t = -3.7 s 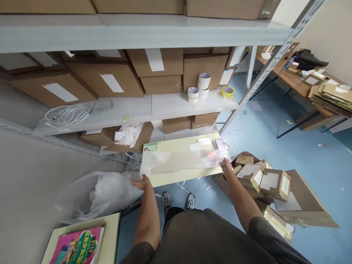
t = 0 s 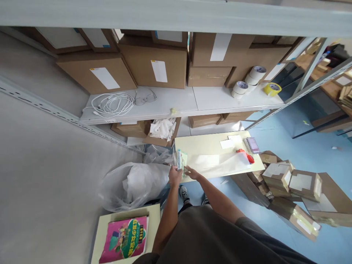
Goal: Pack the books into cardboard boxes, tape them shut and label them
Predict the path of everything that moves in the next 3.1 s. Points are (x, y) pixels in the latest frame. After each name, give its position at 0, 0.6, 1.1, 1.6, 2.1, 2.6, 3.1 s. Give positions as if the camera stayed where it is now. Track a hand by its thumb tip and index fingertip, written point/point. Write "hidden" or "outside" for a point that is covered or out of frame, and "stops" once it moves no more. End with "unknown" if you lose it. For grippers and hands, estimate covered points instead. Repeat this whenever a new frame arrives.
translucent white foam wrapping sheet: (212, 163) (216, 164) (211, 164) (206, 163) (211, 162) (204, 162) (209, 161)
small green book: (181, 161) (194, 163) (193, 162) (187, 160) (198, 160) (193, 161) (206, 161)
left hand: (181, 169)/(178, 167) (200, 180)/(202, 174) (188, 168)/(187, 166) (189, 165)/(185, 163) (200, 170)/(199, 165) (189, 164)/(187, 163) (214, 171)/(210, 166)
right hand: (183, 169)/(184, 166) (200, 167)/(200, 164) (197, 167)/(196, 163) (190, 163)/(188, 163) (206, 164)/(204, 164) (200, 162)/(196, 165) (218, 163)/(215, 163)

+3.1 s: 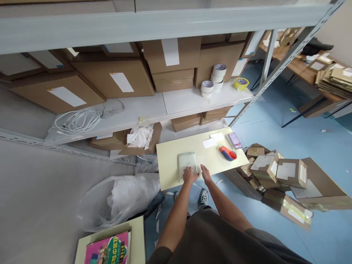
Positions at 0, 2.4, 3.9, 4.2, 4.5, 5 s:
translucent white foam wrapping sheet: (188, 164) (167, 158) stops
small green book: (188, 164) (167, 158) stops
left hand: (196, 174)/(193, 169) outside/(140, 256) outside outside outside outside
right hand: (200, 165)/(198, 165) (147, 235)/(143, 228) unknown

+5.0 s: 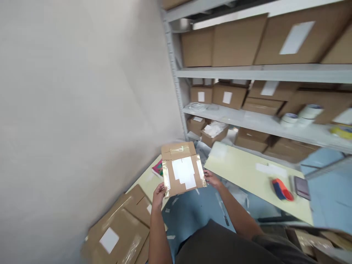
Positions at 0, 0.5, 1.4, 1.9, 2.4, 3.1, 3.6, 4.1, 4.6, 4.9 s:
small cardboard box with white labels: (183, 169) (232, 152) (252, 148) (257, 151) (256, 154) (254, 152) (250, 154) (245, 154) (247, 154) (248, 155)
left hand: (168, 188)/(166, 184) (212, 159)/(211, 158) (241, 138)/(236, 134) unknown
right hand: (203, 178)/(202, 173) (243, 174)/(243, 172) (255, 171)/(254, 170) (265, 168)/(266, 165) (263, 161)/(261, 161) (263, 155)/(261, 158) (265, 160)/(263, 161) (258, 165)/(259, 164) (253, 170)/(257, 169) (253, 168)/(258, 164)

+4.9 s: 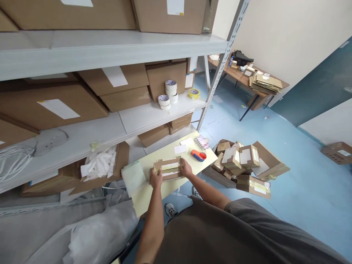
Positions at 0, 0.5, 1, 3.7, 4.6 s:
small cardboard box with white labels: (169, 169) (177, 167) (180, 166) hidden (179, 166)
red and blue tape dispenser: (199, 155) (197, 155) (200, 155) (187, 162) (210, 156)
left hand: (160, 168)/(153, 169) (168, 167)/(160, 169) (169, 168)/(162, 170) unknown
right hand: (180, 167)/(180, 159) (199, 160)/(198, 156) (201, 158)/(200, 157) (188, 163)/(192, 161) (209, 156)/(213, 155)

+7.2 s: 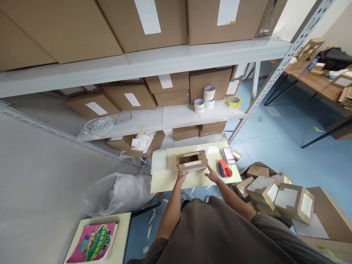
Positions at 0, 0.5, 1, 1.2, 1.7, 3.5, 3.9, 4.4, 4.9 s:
translucent white foam wrapping sheet: (159, 161) (159, 161) (159, 161) (159, 161) (159, 161) (152, 164) (155, 157) (190, 153) (189, 153)
small green book: (159, 161) (159, 161) (159, 161) (159, 161) (159, 161) (152, 164) (155, 155) (190, 153) (189, 153)
left hand: (188, 170)/(183, 166) (184, 161)/(183, 161) (189, 176)/(185, 173) (188, 175)/(185, 174) (187, 173)/(185, 172) (151, 170)/(149, 161) (154, 164)/(149, 155) (183, 158)/(182, 154) (183, 171)/(181, 171)
right hand: (206, 174)/(205, 163) (207, 164)/(203, 159) unknown

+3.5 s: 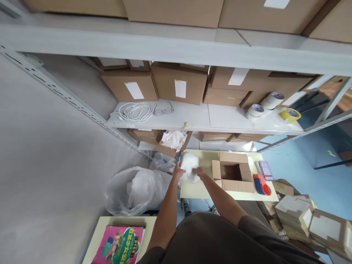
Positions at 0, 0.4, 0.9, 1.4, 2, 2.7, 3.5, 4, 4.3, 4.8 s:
translucent white foam wrapping sheet: (189, 166) (205, 162) (251, 166) (246, 165) (226, 176) (233, 169) (233, 169) (233, 169) hidden hidden
small green book: (189, 166) (206, 161) (251, 166) (246, 165) (226, 176) (233, 169) (233, 169) (233, 169) hidden hidden
small cardboard box with white labels: (232, 172) (232, 172) (232, 172) (231, 173) (222, 168) (223, 170) (224, 167) (222, 168) stops
left hand: (185, 172)/(181, 161) (199, 169)/(190, 156) (231, 167)/(226, 162) (223, 179)/(221, 180) (216, 182)/(215, 182) (217, 177)/(210, 164) (216, 174)/(214, 171) (217, 157)/(212, 153) (214, 164)/(208, 158) (216, 165)/(210, 163)
right hand: (191, 165)/(192, 167) (210, 165)/(210, 162) (254, 167)/(252, 164) (245, 167)/(242, 161) (228, 175)/(222, 171) (237, 170)/(236, 161) (243, 177)/(239, 175) (237, 174)/(238, 170) (236, 175)/(237, 170) (257, 177)/(259, 172)

